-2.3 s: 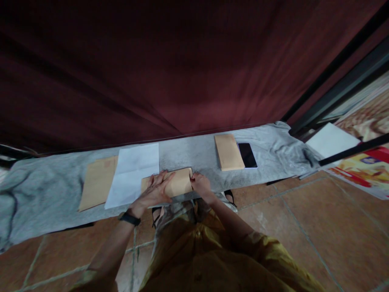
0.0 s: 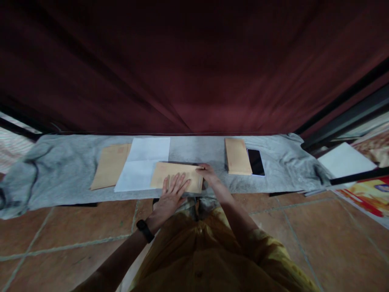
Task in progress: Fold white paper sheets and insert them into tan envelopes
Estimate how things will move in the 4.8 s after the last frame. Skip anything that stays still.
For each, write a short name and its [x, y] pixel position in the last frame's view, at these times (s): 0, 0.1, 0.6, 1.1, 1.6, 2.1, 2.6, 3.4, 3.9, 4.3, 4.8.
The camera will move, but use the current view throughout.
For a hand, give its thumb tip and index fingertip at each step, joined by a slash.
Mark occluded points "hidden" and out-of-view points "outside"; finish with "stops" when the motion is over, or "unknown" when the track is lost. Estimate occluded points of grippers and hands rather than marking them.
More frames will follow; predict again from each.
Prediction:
tan envelope: [177, 176] [183, 165] [196, 160] [194, 163] stops
left hand: [185, 196]/[190, 181] [185, 193]/[187, 178] [192, 178]/[188, 171] [188, 179]/[185, 172] [185, 181]/[183, 172] [198, 175]/[202, 165] [197, 177]/[199, 167] [192, 187]/[193, 176] stops
right hand: [196, 170]/[198, 170] [202, 169]/[205, 170] [206, 172]/[211, 175] unknown

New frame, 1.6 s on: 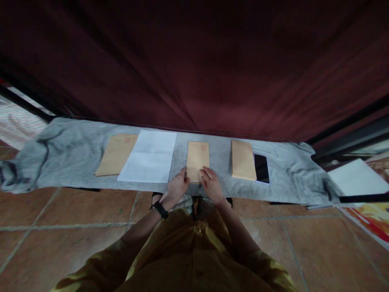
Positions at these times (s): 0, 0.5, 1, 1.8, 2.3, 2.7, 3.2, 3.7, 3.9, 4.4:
left hand: [187, 179]/[186, 170] [200, 174]/[205, 165] [200, 176]/[202, 167] [193, 186]/[196, 174] stops
right hand: [203, 179]/[199, 171] [204, 180]/[200, 172] [203, 179]/[200, 171] [206, 179]/[202, 171] [194, 168]/[191, 162] [195, 159]/[194, 152] [196, 164]/[193, 157] [200, 181]/[197, 173] [201, 183]/[198, 176] [204, 186]/[199, 179]

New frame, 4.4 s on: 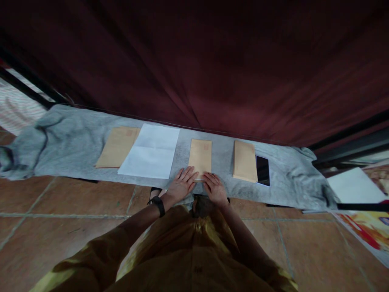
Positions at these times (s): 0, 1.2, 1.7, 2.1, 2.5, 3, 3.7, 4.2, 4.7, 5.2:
right hand: [205, 184]/[201, 177] [207, 182]/[204, 181] [206, 182]/[203, 182] [206, 181]/[204, 181] [206, 181]/[204, 181] [207, 181]/[205, 180] [208, 179]/[207, 179] [208, 178]/[207, 178] [208, 178]/[207, 176] [193, 186]/[193, 174]

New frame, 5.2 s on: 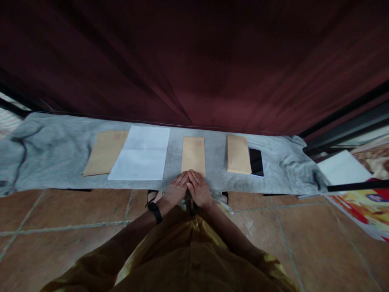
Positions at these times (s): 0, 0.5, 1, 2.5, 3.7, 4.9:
left hand: [184, 186]/[191, 176] [185, 187]/[190, 176] [187, 187]/[189, 176] [186, 188]/[187, 176] [202, 168]/[198, 157] [189, 156]/[186, 148]
right hand: [187, 185]/[187, 173] [188, 187]/[190, 174] [194, 188]/[197, 174] [189, 178]/[193, 165] [197, 177]/[199, 166] [196, 177]/[199, 166]

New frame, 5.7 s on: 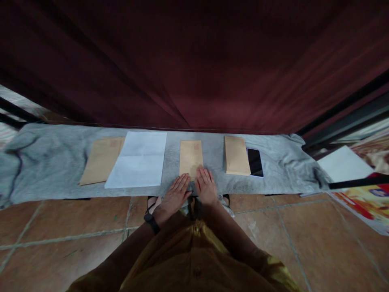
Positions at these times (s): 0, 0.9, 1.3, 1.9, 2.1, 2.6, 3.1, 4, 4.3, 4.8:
left hand: [189, 192]/[190, 179] [187, 193]/[187, 179] [182, 180]/[183, 175] [186, 176]/[183, 178] [187, 176]/[183, 178] [188, 178]/[185, 175] [186, 172]/[185, 174] [195, 179]/[192, 178] [188, 177]/[184, 175] [184, 178]/[182, 172]
right hand: [196, 183]/[196, 171] [196, 192]/[196, 179] [196, 191]/[196, 179] [196, 191]/[196, 179] [196, 190]/[196, 179] [196, 184]/[192, 175] [197, 181]/[191, 175] [200, 180]/[201, 182] [200, 183]/[195, 184] [190, 190]/[189, 179]

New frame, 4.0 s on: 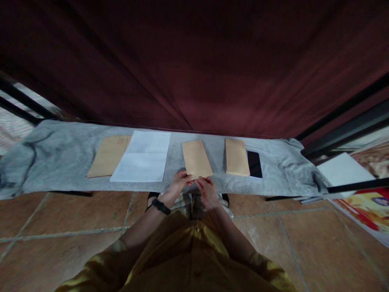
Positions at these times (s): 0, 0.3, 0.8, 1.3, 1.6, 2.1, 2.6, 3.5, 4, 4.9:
left hand: [196, 176]/[193, 176] [189, 175]/[185, 173] [185, 176]/[183, 170] [194, 188]/[193, 176] [195, 192]/[191, 177] [194, 194]/[192, 179] [195, 195]/[192, 181] [193, 194]/[193, 179] [193, 194]/[193, 179] [191, 190]/[195, 177]
right hand: [200, 178]/[201, 180] [200, 181]/[196, 182] [191, 188]/[190, 177] [193, 188]/[190, 177] [193, 189]/[193, 177] [200, 186]/[199, 176] [191, 181]/[190, 170] [197, 157]/[199, 148] [196, 158]/[199, 149] [196, 189]/[194, 178]

